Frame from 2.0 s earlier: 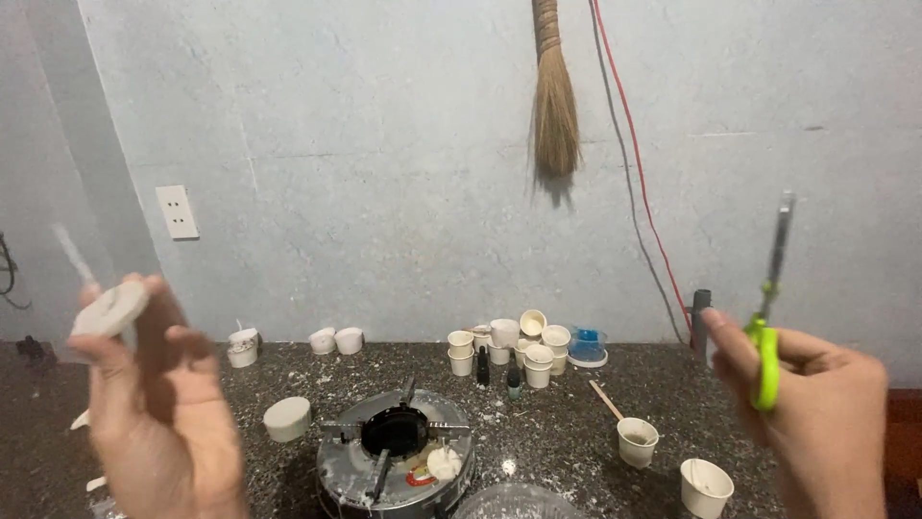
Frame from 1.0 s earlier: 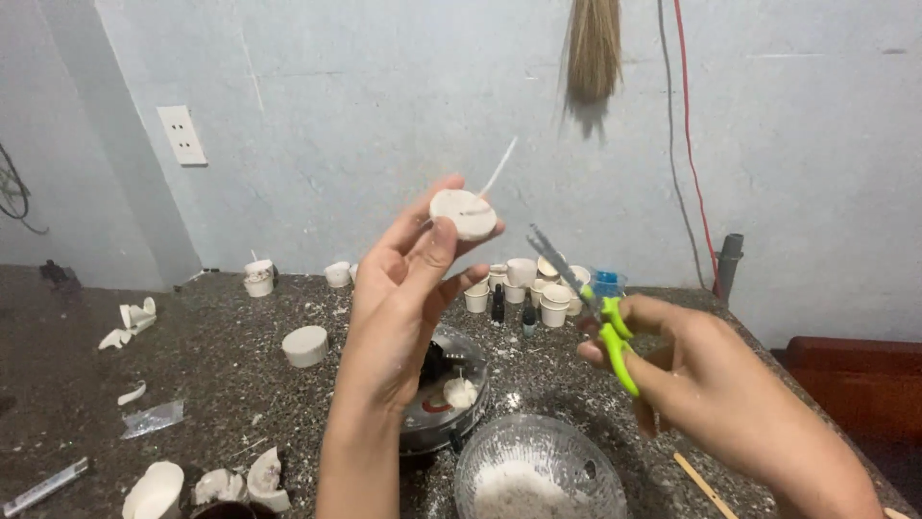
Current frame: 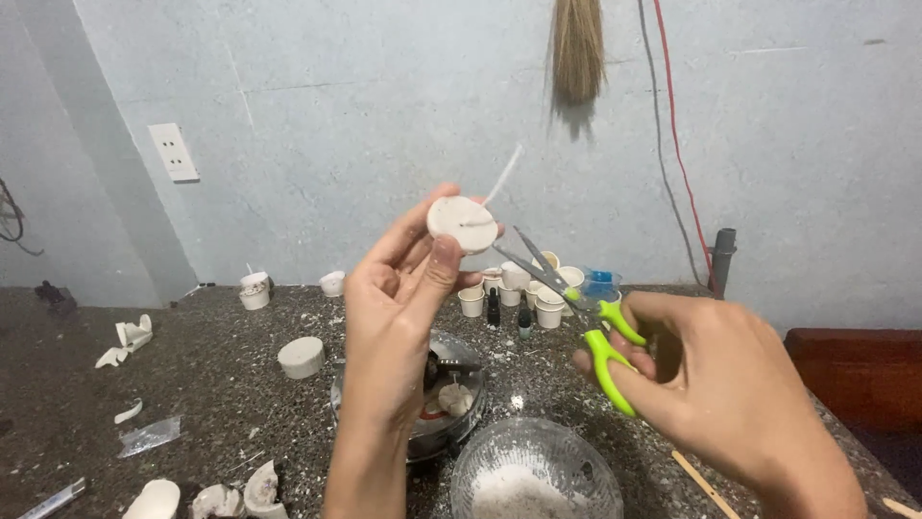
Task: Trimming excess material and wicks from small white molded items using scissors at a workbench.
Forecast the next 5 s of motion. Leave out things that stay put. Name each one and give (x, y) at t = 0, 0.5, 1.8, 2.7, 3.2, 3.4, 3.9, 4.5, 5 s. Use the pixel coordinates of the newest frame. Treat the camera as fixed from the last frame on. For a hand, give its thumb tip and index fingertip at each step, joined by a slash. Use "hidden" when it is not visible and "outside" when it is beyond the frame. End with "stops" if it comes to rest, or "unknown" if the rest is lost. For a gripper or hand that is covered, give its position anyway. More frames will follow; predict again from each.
white wax disc candle with wick: (462, 225) (465, 225) (456, 229) (484, 243) (499, 242) (506, 242) (487, 235) stops
green-handled scissors: (582, 304) (581, 307) (561, 317) (575, 313) (553, 318) (558, 323) (560, 313) (567, 305) (563, 305)
left hand: (459, 241)/(454, 191) (464, 245)/(454, 189) (451, 246)/(447, 193) (479, 247)/(478, 215) (494, 248)/(494, 214) (501, 252)/(501, 210) (489, 244)/(479, 203) (492, 255)/(480, 199) (478, 246)/(483, 200)
right hand: (581, 356)/(665, 377) (582, 360)/(668, 375) (552, 370)/(645, 395) (559, 356)/(643, 385) (526, 362)/(623, 389) (542, 372)/(630, 389) (534, 359)/(605, 386) (546, 349)/(591, 383) (541, 353)/(631, 377)

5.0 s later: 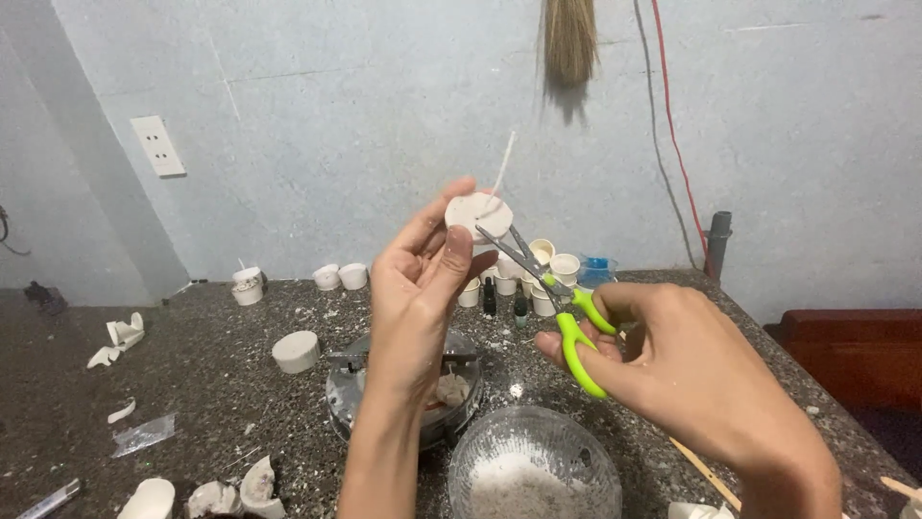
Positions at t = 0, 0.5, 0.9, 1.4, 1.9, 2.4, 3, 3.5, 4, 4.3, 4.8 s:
white wax disc candle with wick: (478, 218) (483, 224) (481, 226) (465, 225) (408, 208) (429, 212) (421, 212) (417, 208) (456, 214) (427, 208) (416, 206)
green-handled scissors: (556, 291) (555, 296) (558, 297) (551, 303) (551, 316) (541, 308) (531, 321) (554, 316) (541, 306) (535, 322) (544, 320)
left hand: (467, 231)/(472, 185) (480, 235)/(472, 188) (471, 235)/(477, 191) (455, 232)/(459, 189) (366, 216)/(410, 182) (407, 218)/(422, 174) (394, 214)/(423, 180) (388, 212)/(417, 176) (436, 221)/(449, 172) (404, 214)/(423, 170) (389, 215)/(413, 171)
right hand: (534, 340)/(627, 363) (538, 347)/(605, 383) (531, 351)/(621, 379) (533, 362)/(619, 383) (531, 368)/(606, 415) (536, 346)/(602, 422) (527, 367)/(584, 428) (550, 357)/(629, 423) (536, 342)/(611, 395) (539, 373)/(588, 416) (541, 369)/(610, 418)

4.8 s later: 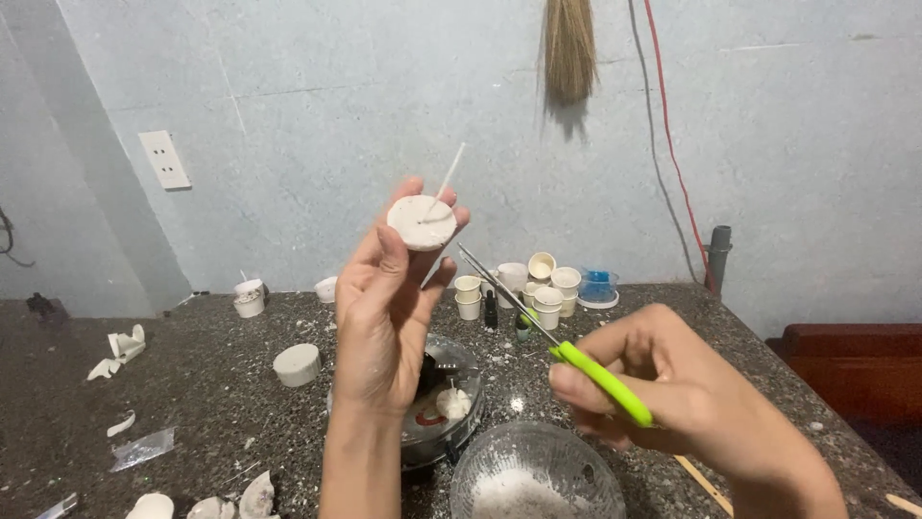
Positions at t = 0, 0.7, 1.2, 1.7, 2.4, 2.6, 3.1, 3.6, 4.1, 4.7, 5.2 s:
white wax disc candle with wick: (421, 222) (458, 229) (455, 230) (447, 229) (445, 232) (454, 231) (461, 229) (444, 227) (446, 231) (447, 232) (454, 233)
green-handled scissors: (547, 336) (543, 318) (546, 321) (559, 341) (550, 334) (548, 320) (539, 314) (526, 318) (529, 321) (546, 338) (528, 318)
left hand: (394, 232)/(418, 188) (441, 238)/(451, 190) (441, 237)/(449, 194) (432, 234)/(441, 196) (412, 227)/(446, 210) (427, 233)/(455, 203) (442, 238)/(456, 192) (422, 233)/(442, 195) (417, 237)/(446, 199) (415, 238)/(451, 202) (417, 238)/(459, 205)
right hand: (544, 385)/(614, 435) (537, 354)/(615, 395) (533, 366)/(585, 414) (547, 390)/(640, 436) (542, 378)/(628, 413) (541, 357)/(612, 414) (534, 351)/(597, 394) (519, 356)/(575, 400) (515, 370)/(622, 377) (533, 375)/(620, 406) (524, 356)/(581, 405)

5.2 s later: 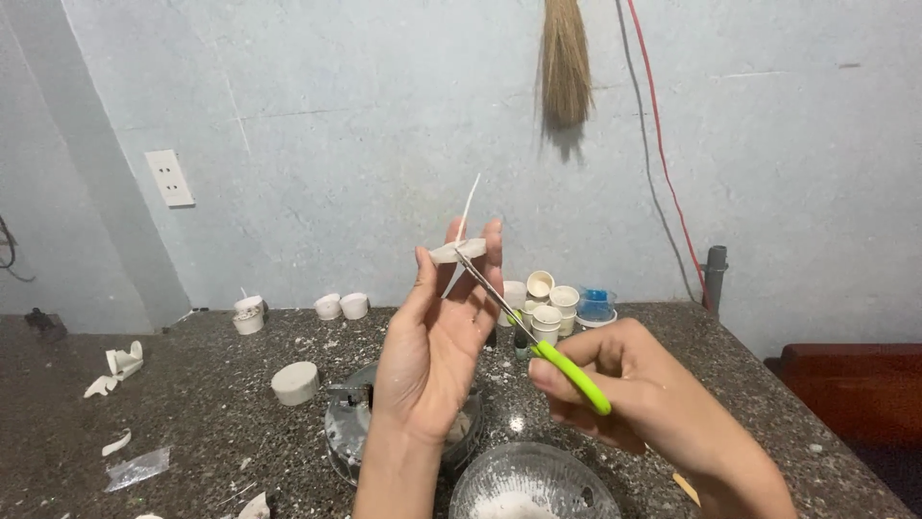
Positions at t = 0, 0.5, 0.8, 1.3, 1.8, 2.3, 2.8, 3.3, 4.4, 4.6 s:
white wax disc candle with wick: (457, 251) (455, 253) (443, 255) (426, 250) (458, 255) (444, 254) (453, 251) (458, 254) stops
green-handled scissors: (527, 333) (520, 331) (515, 336) (539, 335) (527, 331) (527, 346) (540, 345) (536, 337) (569, 331) (567, 344)
left hand: (421, 256)/(462, 224) (425, 259)/(457, 222) (414, 259)/(452, 225) (396, 254)/(440, 222) (434, 257)/(460, 221) (416, 257)/(449, 229) (439, 263)/(451, 206) (444, 263)/(460, 212) (433, 260)/(462, 243) (438, 262)/(448, 243)
right hand: (524, 370)/(579, 418) (517, 364)/(577, 406) (517, 373)/(562, 419) (557, 375)/(589, 430) (534, 364)/(581, 415) (528, 398)/(577, 437) (544, 393)/(602, 427) (538, 377)/(584, 418) (559, 381)/(624, 413) (570, 383)/(629, 419)

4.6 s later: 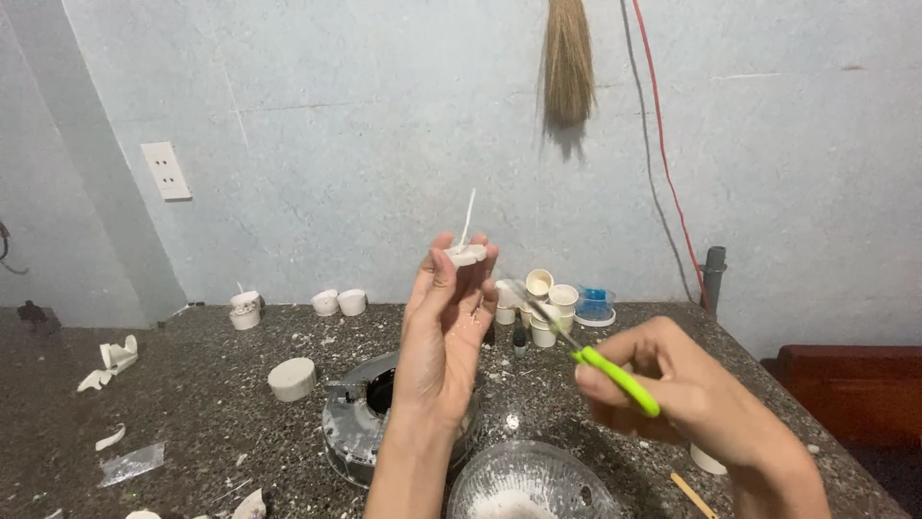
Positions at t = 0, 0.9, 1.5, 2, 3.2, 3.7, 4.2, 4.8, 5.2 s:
white wax disc candle with wick: (464, 255) (490, 248) (470, 251) (455, 248) (472, 254) (464, 253) (476, 253) (469, 252) (465, 254)
green-handled scissors: (571, 343) (555, 325) (543, 333) (527, 339) (549, 337) (539, 347) (544, 335) (544, 334) (535, 337)
left hand: (441, 259)/(450, 240) (462, 251)/(475, 229) (455, 258)/(466, 223) (431, 256)/(451, 220) (466, 261)/(462, 220) (446, 259)/(460, 232) (464, 260)/(466, 226) (463, 261)/(454, 221) (441, 259)/(470, 235)
right hand: (573, 382)/(632, 419) (555, 358)/(612, 400) (537, 369)/(599, 405) (513, 383)/(572, 422) (534, 381)/(614, 422) (525, 390)/(614, 420) (527, 369)/(609, 403) (540, 370)/(579, 411) (525, 381)/(576, 419)

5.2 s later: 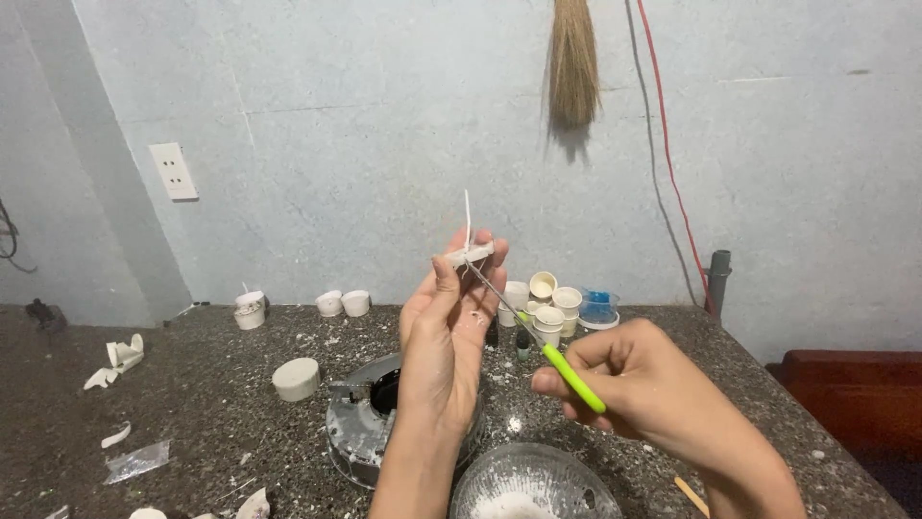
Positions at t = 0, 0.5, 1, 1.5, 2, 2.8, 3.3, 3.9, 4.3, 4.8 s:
white wax disc candle with wick: (468, 255) (455, 246) (463, 245) (465, 246) (453, 244) stops
left hand: (445, 260)/(474, 237) (446, 259)/(442, 217) (458, 263)/(436, 209) (461, 265)/(441, 215) (450, 262)/(427, 210) (455, 264)/(432, 208) (448, 261)/(430, 210) (456, 263)/(431, 208) (453, 265)/(432, 207) (442, 256)/(442, 217)
right hand: (527, 380)/(576, 418) (526, 386)/(618, 408) (540, 375)/(602, 416) (539, 378)/(608, 419) (538, 382)/(589, 425) (541, 380)/(586, 422) (539, 382)/(586, 424) (546, 376)/(579, 419) (548, 374)/(594, 412) (531, 379)/(573, 423)

